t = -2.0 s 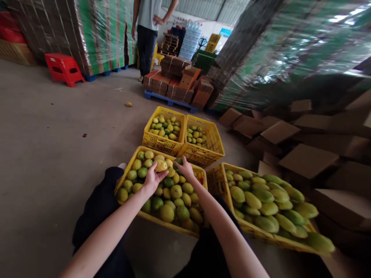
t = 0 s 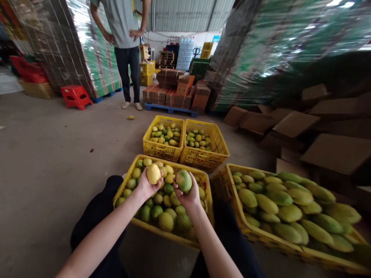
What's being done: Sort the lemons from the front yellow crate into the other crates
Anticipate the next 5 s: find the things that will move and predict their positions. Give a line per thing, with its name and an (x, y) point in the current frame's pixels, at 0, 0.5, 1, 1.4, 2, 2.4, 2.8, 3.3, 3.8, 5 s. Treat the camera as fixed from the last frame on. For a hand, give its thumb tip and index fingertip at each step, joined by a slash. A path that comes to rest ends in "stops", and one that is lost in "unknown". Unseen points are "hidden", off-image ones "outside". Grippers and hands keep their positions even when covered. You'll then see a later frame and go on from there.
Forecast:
small yellow lemon: (153, 174) (159, 182) (159, 185) (157, 179) (157, 175) (154, 174) (154, 176) (155, 177) (158, 181) (158, 172)
green lemon with a pale patch: (184, 181) (173, 188) (173, 191) (171, 183) (179, 185) (177, 185) (177, 187) (172, 186) (172, 187) (178, 179)
left hand: (151, 167)/(160, 167) (155, 171)/(158, 172) (158, 173)/(163, 180) (156, 170)/(160, 171) (154, 165)/(160, 165) (151, 167)/(158, 164) (151, 167)/(156, 164) (149, 167)/(155, 166) (152, 168)/(158, 168) (153, 167)/(161, 164)
right hand: (188, 169)/(179, 175) (178, 176)/(168, 178) (179, 180)/(170, 182) (175, 174)/(173, 175) (183, 174)/(181, 176) (182, 176)/(178, 176) (181, 177)/(178, 178) (176, 175)/(175, 177) (178, 176)/(176, 183) (184, 173)/(179, 170)

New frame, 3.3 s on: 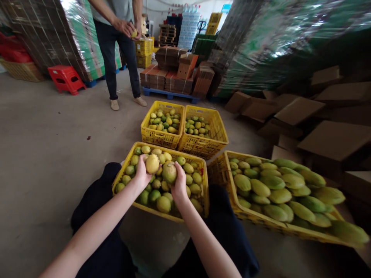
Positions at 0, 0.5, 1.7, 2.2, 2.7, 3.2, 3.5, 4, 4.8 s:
small yellow lemon: (152, 164) (156, 167) (156, 159) (158, 152) (159, 155) (157, 153) (150, 155) (158, 155) (158, 158)
green lemon with a pale patch: (169, 172) (169, 174) (176, 165) (178, 159) (176, 158) (173, 154) (168, 158) (175, 161) (176, 162)
left hand: (147, 154)/(152, 153) (149, 155)/(155, 155) (150, 154)/(159, 151) (162, 153)/(156, 144) (165, 160)/(160, 149) (159, 155)/(154, 148) (152, 157)/(151, 148) (154, 155)/(156, 148) (154, 144)/(159, 150)
right hand: (174, 161)/(173, 163) (176, 163)/(174, 169) (182, 160)/(177, 156) (179, 157)/(183, 152) (170, 161)/(178, 152) (169, 158)/(177, 152) (166, 164)/(173, 153) (175, 169)/(180, 157) (182, 156)/(176, 155)

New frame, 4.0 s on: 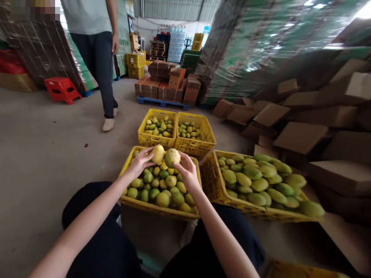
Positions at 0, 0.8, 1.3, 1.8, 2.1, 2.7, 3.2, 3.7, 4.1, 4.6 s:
small yellow lemon: (158, 154) (157, 158) (156, 164) (157, 162) (154, 154) (155, 156) (163, 154) (161, 162) (156, 159) (158, 182)
green lemon with a pale patch: (172, 158) (173, 159) (174, 170) (174, 168) (176, 160) (176, 161) (177, 156) (175, 166) (179, 167) (193, 160)
left hand: (155, 154)/(155, 149) (154, 146)/(158, 151) (158, 152)/(161, 160) (157, 147)/(161, 158) (151, 149)/(158, 149) (152, 151)/(161, 151) (170, 162)/(164, 150) (159, 152)/(164, 151) (157, 151)/(161, 150) (162, 172)/(164, 175)
right hand: (172, 163)/(176, 154) (178, 154)/(172, 154) (177, 155)/(168, 163) (177, 154)/(169, 161) (180, 154)/(174, 154) (180, 154)/(176, 156) (169, 161)/(179, 152) (176, 155)/(175, 157) (188, 150)/(175, 157) (203, 147)/(190, 149)

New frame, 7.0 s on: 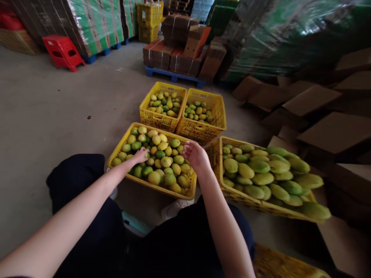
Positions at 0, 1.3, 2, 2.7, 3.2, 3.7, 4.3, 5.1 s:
large yellow lemon: hidden (162, 139) (154, 125) (150, 127) (152, 129) (149, 128) (147, 128) (150, 134)
bright green lemon: hidden (193, 140) (173, 139) (171, 134) (177, 133) (170, 135) (168, 134) (169, 142)
right hand: (187, 141)/(188, 143) (190, 136)/(192, 134) (177, 130)/(171, 134) (161, 141)/(171, 125) (170, 139)/(182, 127) (164, 143)/(176, 129) (163, 139)/(170, 126) (169, 128)/(167, 134)

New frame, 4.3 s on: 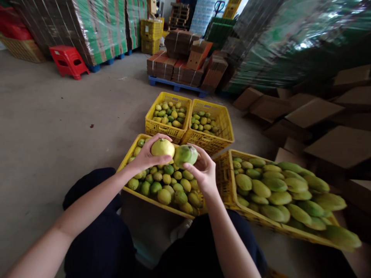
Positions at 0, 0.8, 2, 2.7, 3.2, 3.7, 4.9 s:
large yellow lemon: (162, 149) (161, 152) (162, 147) (157, 148) (160, 157) (158, 170) (176, 161)
bright green lemon: (185, 156) (184, 163) (194, 162) (191, 164) (194, 159) (163, 153) (161, 153)
left hand: (173, 154)/(171, 143) (162, 138)/(172, 145) (158, 137)/(168, 140) (156, 138)/(166, 140) (159, 146)/(170, 141) (160, 146)/(162, 149) (161, 144)/(167, 147)
right hand: (181, 162)/(186, 147) (184, 148)/(181, 153) (200, 144)/(192, 151) (190, 150)/(185, 154) (201, 151)/(196, 148) (148, 179)/(157, 158) (177, 152)/(173, 155)

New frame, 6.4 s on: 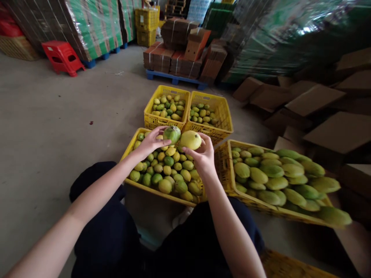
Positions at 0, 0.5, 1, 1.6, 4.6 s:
large yellow lemon: (190, 141) (186, 147) (177, 147) (181, 149) (175, 151)
bright green lemon: (172, 135) (167, 142) (160, 140) (150, 139) (158, 143)
left hand: (172, 141)/(170, 129) (176, 149)/(169, 138) (160, 131)/(162, 132) (149, 137)/(156, 131) (155, 135)/(162, 134)
right hand: (182, 148)/(196, 135) (178, 148)/(185, 142) (182, 140)/(176, 141) (188, 138)/(179, 141) (181, 145)/(176, 141)

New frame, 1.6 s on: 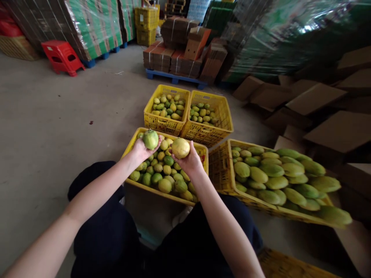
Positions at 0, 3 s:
bright green lemon: (150, 139) (158, 142)
right hand: (188, 138)/(178, 140) (181, 145)/(176, 140)

